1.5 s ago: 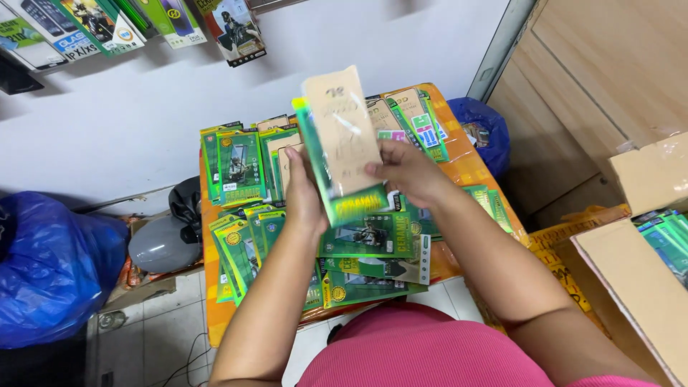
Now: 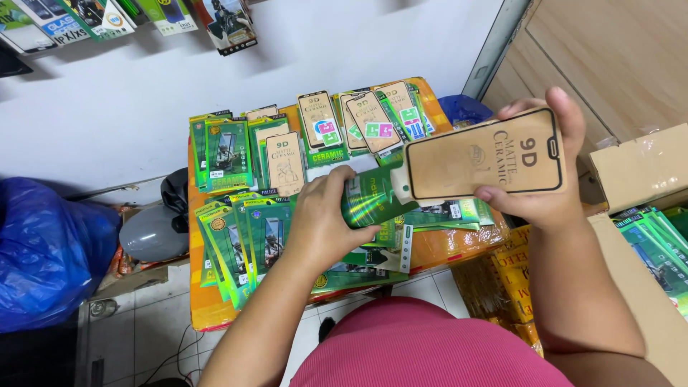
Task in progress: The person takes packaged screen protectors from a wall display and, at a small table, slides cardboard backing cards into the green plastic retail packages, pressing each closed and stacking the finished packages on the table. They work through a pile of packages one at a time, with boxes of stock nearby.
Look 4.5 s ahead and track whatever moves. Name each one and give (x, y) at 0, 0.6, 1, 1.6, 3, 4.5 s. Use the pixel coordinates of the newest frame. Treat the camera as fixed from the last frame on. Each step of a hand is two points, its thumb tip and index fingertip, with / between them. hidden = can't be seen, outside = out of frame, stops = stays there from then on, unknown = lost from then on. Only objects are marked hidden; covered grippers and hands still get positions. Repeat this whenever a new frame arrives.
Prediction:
green retail package: (368, 197) (401, 185) (394, 188) (353, 174) (302, 178) (314, 200)
screen protector on tan backing card: (484, 156) (422, 179) hidden hidden hidden hidden
left hand: (376, 228)/(353, 174) (393, 233)/(368, 169) (393, 230)/(376, 171) (375, 226)/(369, 177) (363, 226)/(352, 175) (301, 202)/(261, 173)
right hand: (479, 194)/(554, 98) (496, 211)/(481, 153) (469, 163)/(458, 151) (405, 193)/(426, 141) (386, 187)/(389, 175) (356, 262)/(335, 204)

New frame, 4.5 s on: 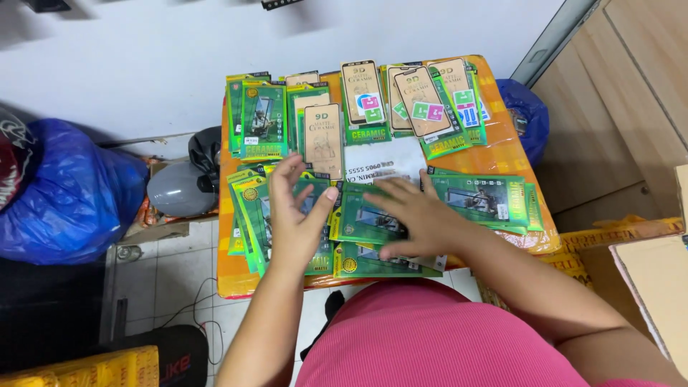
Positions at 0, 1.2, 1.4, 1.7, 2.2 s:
green retail package: (378, 215) (446, 238) stops
screen protector on tan card with wipe sachets: (423, 102) (404, 131) (414, 139) (446, 129) (503, 132)
green retail package: (441, 125) (430, 153) (444, 165) (438, 157) (461, 179)
left hand: (335, 192)/(295, 156) (368, 111)/(426, 115) (394, 124)/(431, 127) (400, 124)/(448, 122) (452, 236)/(452, 140)
right hand: (382, 257)/(367, 196) (409, 164)/(430, 126) (424, 154)/(451, 116) (441, 151)/(459, 114) (488, 169)/(504, 100)

